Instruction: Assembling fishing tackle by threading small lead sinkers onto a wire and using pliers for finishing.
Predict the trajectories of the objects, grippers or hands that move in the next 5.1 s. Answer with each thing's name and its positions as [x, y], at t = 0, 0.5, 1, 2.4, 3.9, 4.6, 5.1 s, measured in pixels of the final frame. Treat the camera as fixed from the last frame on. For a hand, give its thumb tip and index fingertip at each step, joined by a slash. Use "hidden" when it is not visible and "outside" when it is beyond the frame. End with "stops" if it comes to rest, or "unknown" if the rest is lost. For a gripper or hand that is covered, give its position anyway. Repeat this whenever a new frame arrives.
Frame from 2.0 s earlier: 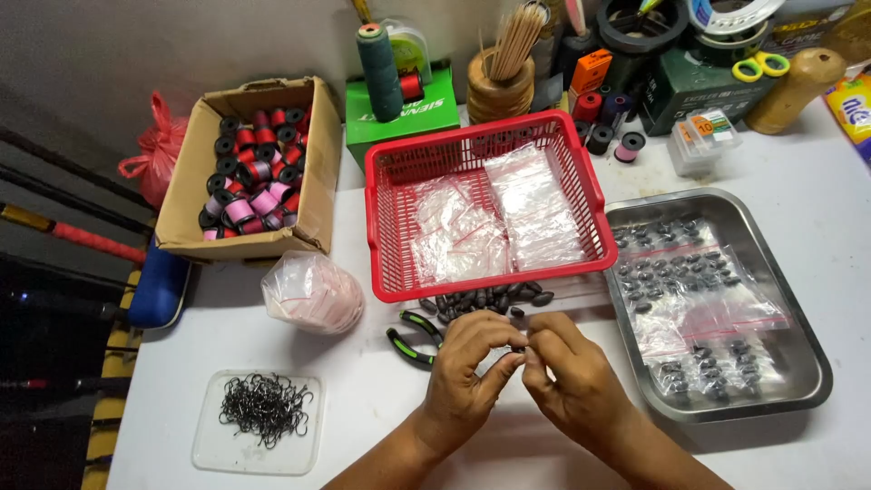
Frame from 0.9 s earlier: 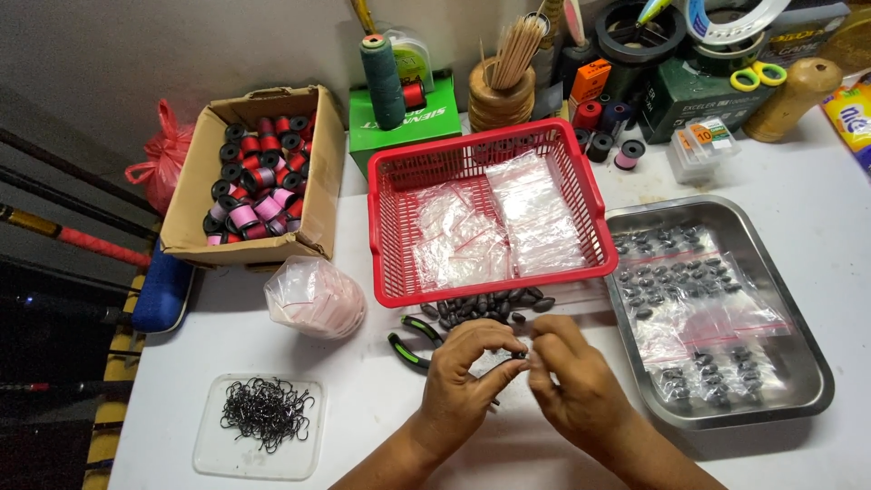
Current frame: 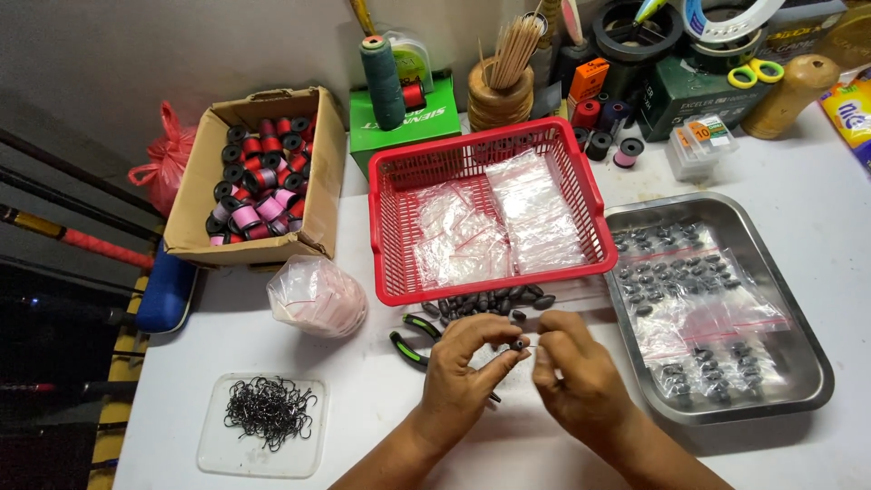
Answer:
thin metal wire: [533, 343] [533, 343] hidden [536, 344] hidden hidden [581, 339]
right hand: [543, 349]/[542, 352] [544, 347]/[545, 346] [533, 346]/[534, 346] [546, 347]/[549, 346] [529, 350]/[535, 350] [530, 349]/[536, 351] [600, 342]/[589, 350]

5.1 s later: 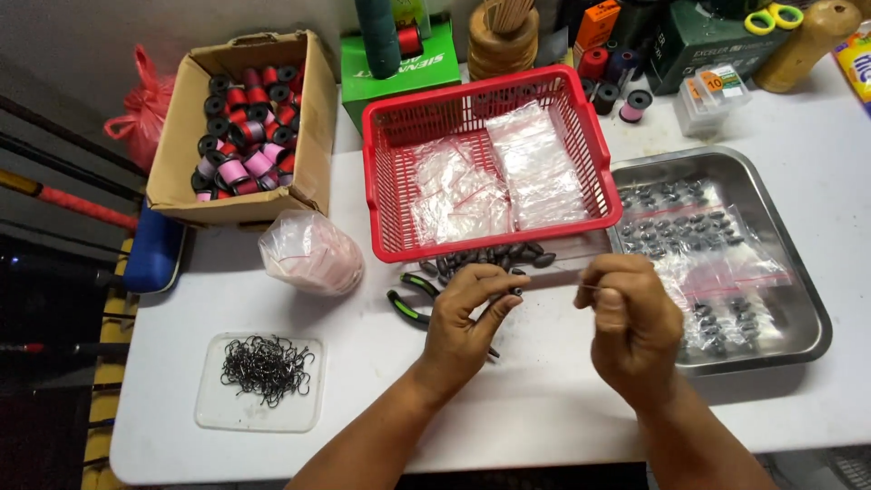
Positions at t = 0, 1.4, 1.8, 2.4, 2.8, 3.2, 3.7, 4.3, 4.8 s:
thin metal wire: [588, 287] [540, 298] [544, 295] [599, 255] [553, 281] [539, 296] [529, 298] hidden hidden
right hand: [609, 289]/[595, 299] [547, 297]/[549, 295] [553, 293]/[553, 295] [646, 270]/[629, 272] [582, 282]/[562, 274] [559, 301]/[542, 291] [538, 304]/[529, 285] [531, 300]/[520, 265] [525, 302]/[511, 265]

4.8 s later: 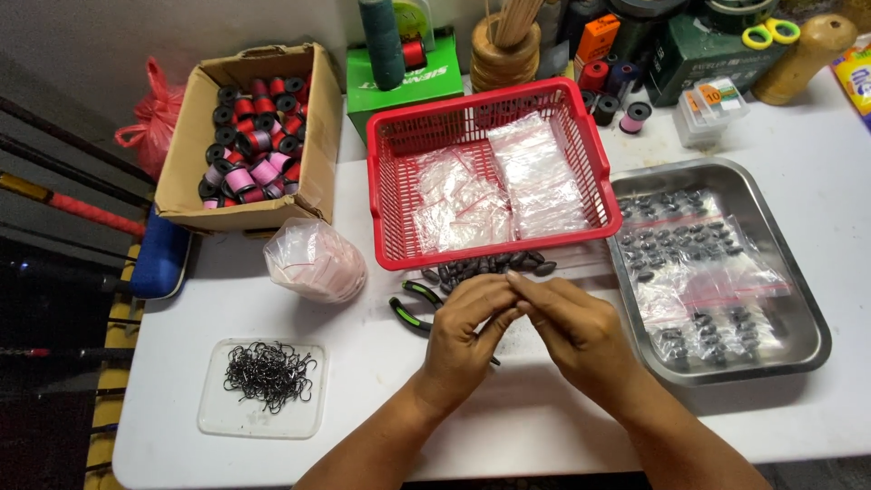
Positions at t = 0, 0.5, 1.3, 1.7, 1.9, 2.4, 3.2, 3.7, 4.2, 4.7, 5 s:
small dark lead sinker: [517, 302] [519, 302] [511, 305] [508, 304] [505, 304] [514, 302] [504, 294] [502, 293] [518, 307] [516, 293] [513, 295]
thin metal wire: hidden [539, 294] [527, 298] [524, 298] [520, 298] [527, 306] [601, 275] [571, 276] [562, 277] [546, 289] [541, 292]
left hand: [522, 311]/[527, 294] [517, 308]/[534, 290] [525, 311]/[515, 296] [523, 310]/[510, 299] [522, 310]/[506, 298] [517, 308]/[526, 299] [509, 297]/[515, 288] [505, 293]/[511, 293] [527, 317]/[527, 303] [517, 303]/[517, 286] [513, 301]/[515, 288]
right hand: [524, 310]/[510, 273] [549, 292]/[545, 253] [533, 300]/[526, 264] [531, 298]/[525, 263] [531, 298]/[522, 263] [534, 297]/[525, 262] [625, 268]/[611, 254] [582, 285]/[573, 262] [579, 285]/[579, 275] [567, 297]/[559, 286] [565, 299]/[556, 289]

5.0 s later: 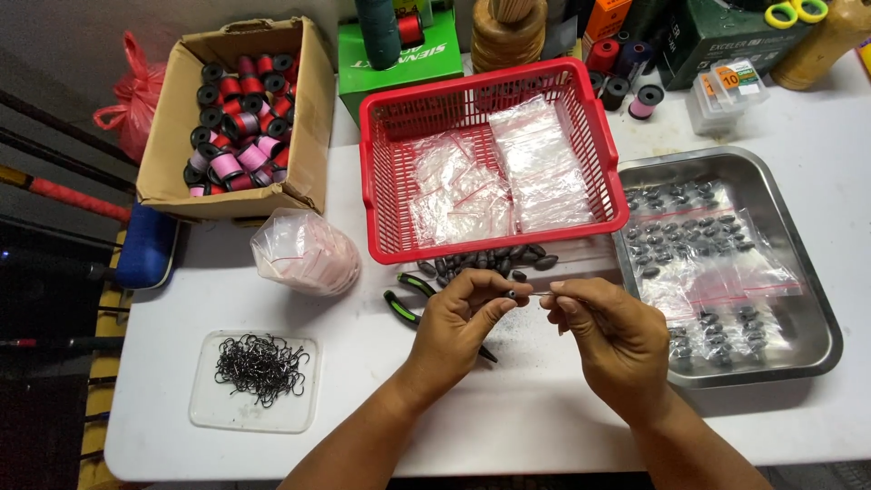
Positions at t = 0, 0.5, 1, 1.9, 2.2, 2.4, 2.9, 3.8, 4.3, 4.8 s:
thin metal wire: [540, 294] [539, 297] [536, 298] [531, 306] [529, 309] [522, 310] hidden hidden [525, 312] [522, 311]
left hand: [511, 302]/[513, 288] [517, 308]/[519, 291] [520, 311]/[522, 301] [513, 304]/[523, 296] [514, 305]/[527, 299] [522, 313]/[520, 297] [517, 306]/[522, 294] [513, 306]/[525, 293] [511, 305]/[529, 296] [510, 304]/[515, 279]
right hand: [565, 302]/[557, 291] [553, 300]/[547, 286] [554, 298]/[542, 282] [539, 293]/[532, 260] [536, 295]/[527, 262] [524, 298]/[512, 272] [522, 300]/[508, 272] [523, 301]/[509, 271] [533, 294]/[524, 261] [527, 294]/[518, 265]

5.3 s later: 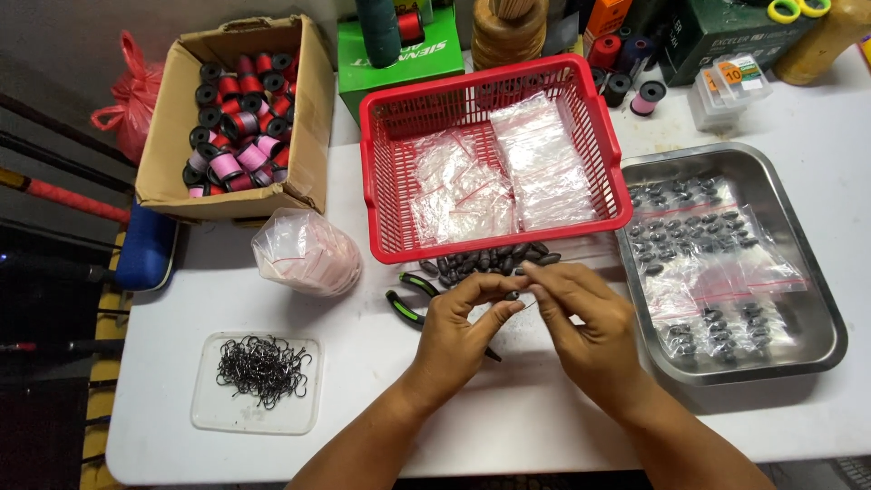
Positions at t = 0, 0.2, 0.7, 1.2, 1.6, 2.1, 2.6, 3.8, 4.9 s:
left hand: [522, 304]/[522, 286] [522, 305]/[524, 288] [518, 302]/[523, 290] [518, 303]/[525, 287] [514, 299]/[525, 287] [512, 301]/[528, 290] [519, 297]/[527, 281] [519, 301]/[524, 287] [509, 291]/[526, 291]
right hand: [536, 290]/[526, 263] [539, 288]/[529, 261] [525, 295]/[516, 271] [533, 290]/[524, 262] [532, 290]/[519, 266] [531, 293]/[523, 262] [526, 289]/[514, 269] [540, 287]/[537, 280] [542, 273]/[531, 269]

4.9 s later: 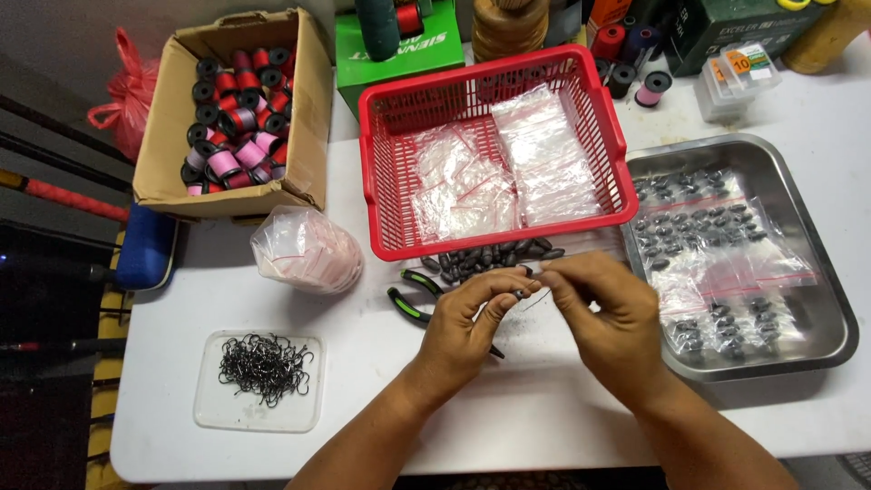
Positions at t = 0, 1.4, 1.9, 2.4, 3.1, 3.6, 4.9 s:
thin metal wire: [538, 299] [529, 303] [528, 304] [528, 283] [536, 305] stops
left hand: [513, 289]/[531, 289] [517, 299]/[534, 289] [517, 301]/[530, 282] [511, 288]/[518, 273] [525, 296]/[525, 284] [522, 298]/[521, 286] [521, 295]/[528, 284]
right hand: [547, 270]/[536, 266] [540, 289]/[534, 282] [529, 296]/[521, 288] [538, 283]/[528, 281] [555, 274]/[541, 271] [550, 273]/[536, 273] [536, 278]/[525, 269]

